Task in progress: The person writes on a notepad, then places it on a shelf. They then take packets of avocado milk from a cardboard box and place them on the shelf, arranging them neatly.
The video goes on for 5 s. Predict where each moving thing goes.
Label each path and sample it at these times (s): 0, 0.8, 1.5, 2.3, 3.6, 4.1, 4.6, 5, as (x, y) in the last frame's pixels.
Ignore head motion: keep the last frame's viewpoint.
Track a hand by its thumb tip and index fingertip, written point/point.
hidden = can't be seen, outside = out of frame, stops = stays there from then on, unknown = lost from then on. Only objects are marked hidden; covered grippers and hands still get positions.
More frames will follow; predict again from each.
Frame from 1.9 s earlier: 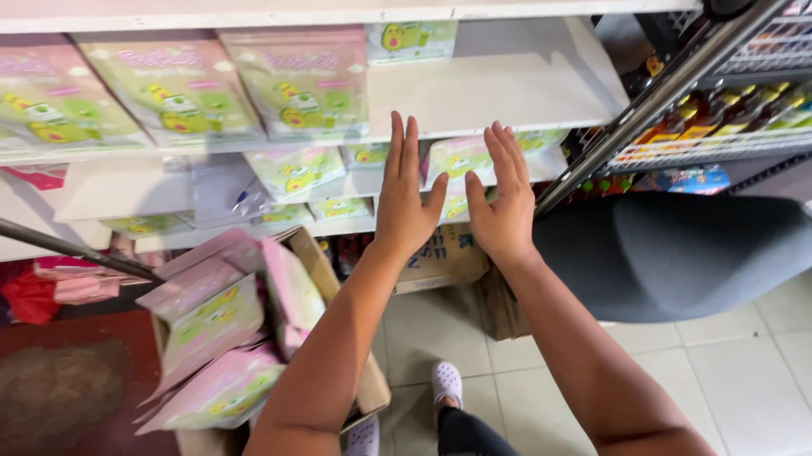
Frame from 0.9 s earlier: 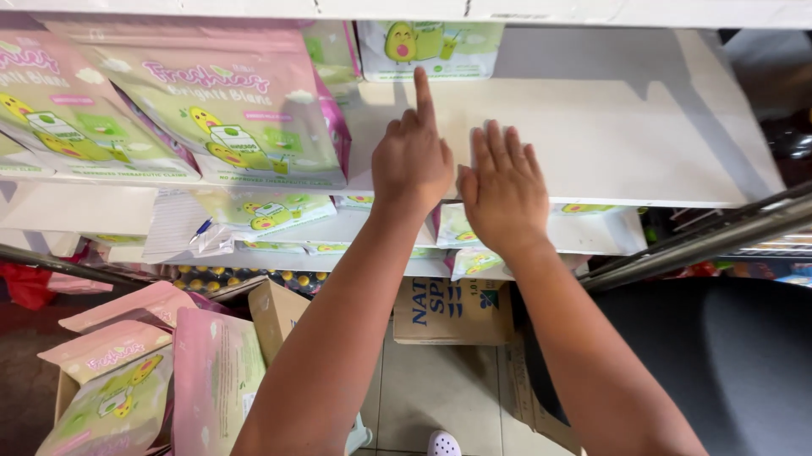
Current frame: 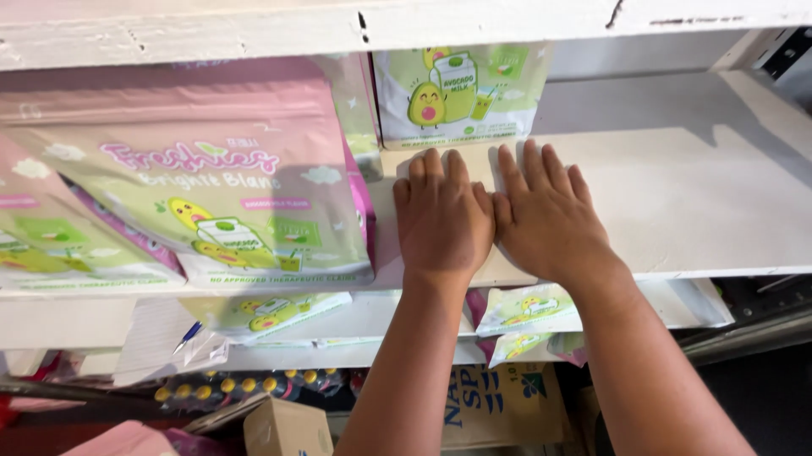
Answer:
pink and green avocado milk pouch: (459, 91) (459, 91) (462, 120) (498, 154) outside outside hidden hidden
left hand: (478, 191)/(458, 167) (489, 191)/(446, 140) (488, 191)/(449, 140) (498, 205)/(443, 141) (758, 324)/(697, 227) outside/(427, 428) outside outside
right hand: (494, 193)/(507, 147) (493, 164)/(535, 100) (547, 84)/(526, 85) (563, 160)/(570, 160) (778, 446)/outside outside outside unknown

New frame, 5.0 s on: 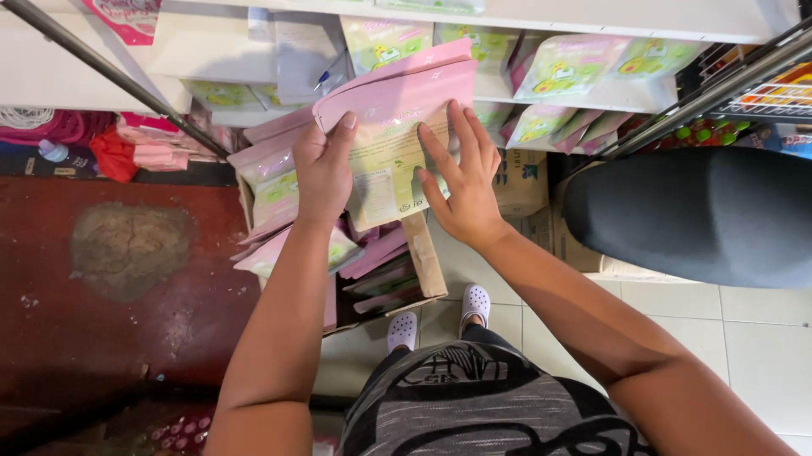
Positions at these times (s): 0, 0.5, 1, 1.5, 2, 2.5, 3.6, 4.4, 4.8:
pink and green avocado milk pouch: (391, 71) (320, 104) (318, 113) (311, 134) (252, 92) (234, 107) (295, 150) (266, 161) (251, 185)
pink and green avocado milk pouch: (396, 149) (330, 179) (335, 196) (329, 205) (319, 189) (379, 149) (368, 167) (336, 172) (306, 192)
left hand: (350, 120)/(356, 118) (280, 149)/(285, 141) (283, 152)/(289, 147) (290, 167)/(288, 157) (218, 114)/(232, 108) (180, 109)/(195, 99) (252, 141)/(260, 136) (267, 153)/(239, 139) (254, 155)/(247, 149)
right hand: (425, 172)/(424, 127) (385, 156)/(403, 127) (383, 159)/(391, 145) (380, 175)/(404, 164) (372, 153)/(397, 145) (429, 132)/(440, 129) (407, 155)/(419, 149) (378, 151)/(398, 153) (344, 154)/(358, 151)

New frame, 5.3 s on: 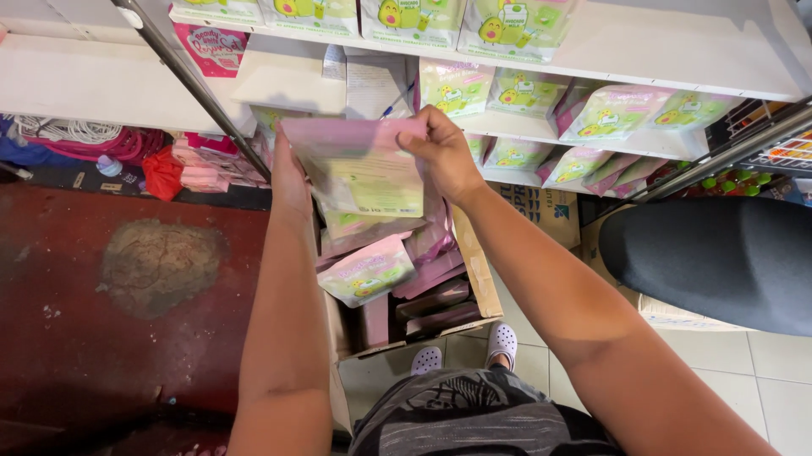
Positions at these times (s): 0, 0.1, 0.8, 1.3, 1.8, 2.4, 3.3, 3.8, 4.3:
pink and green avocado milk pouch: (362, 157) (368, 148) (379, 236) (386, 224) stops
pink and green avocado milk pouch: (362, 167) (362, 188) hidden hidden hidden hidden hidden hidden hidden
bunch of pink and green avocado milk pouches: (515, 25) (515, 25) (515, 25) (515, 25) (515, 25) (515, 25) outside outside outside
left hand: (276, 125)/(329, 132) (277, 135)/(305, 131) (364, 234)/(361, 204) (427, 201)/(418, 165) (498, 176)/(497, 117) (585, 126)/(599, 46) (555, 70)/outside (541, 53)/outside (540, 56)/(522, 5)
right hand: (403, 136)/(413, 137) (402, 171)/(411, 167) (435, 249)/(421, 241) (462, 228)/(436, 208) (521, 163)/(540, 121) (629, 111)/(683, 60) (557, 27)/outside outside outside

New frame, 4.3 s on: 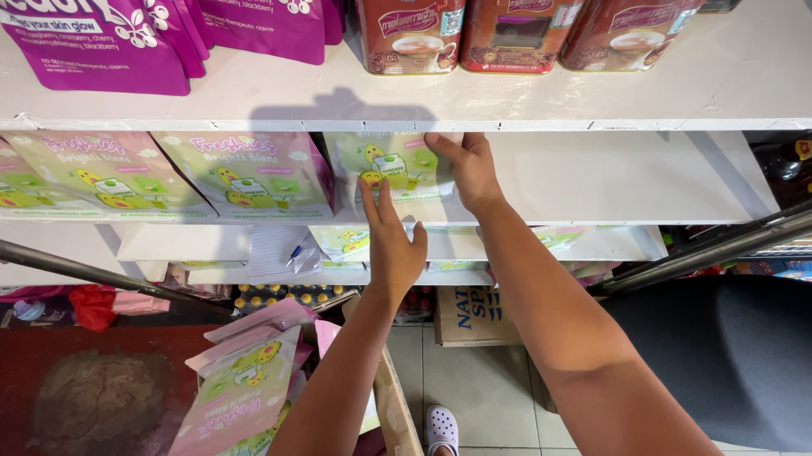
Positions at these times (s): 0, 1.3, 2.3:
bunch of pink and green avocado milk pouches: (391, 167) (465, 285) (341, 388)
left hand: (420, 225)/(383, 180) (408, 298)/(383, 273) outside/(159, 440)
right hand: (432, 137)/(436, 122) (517, 310)/(522, 294) (378, 436)/(377, 406)

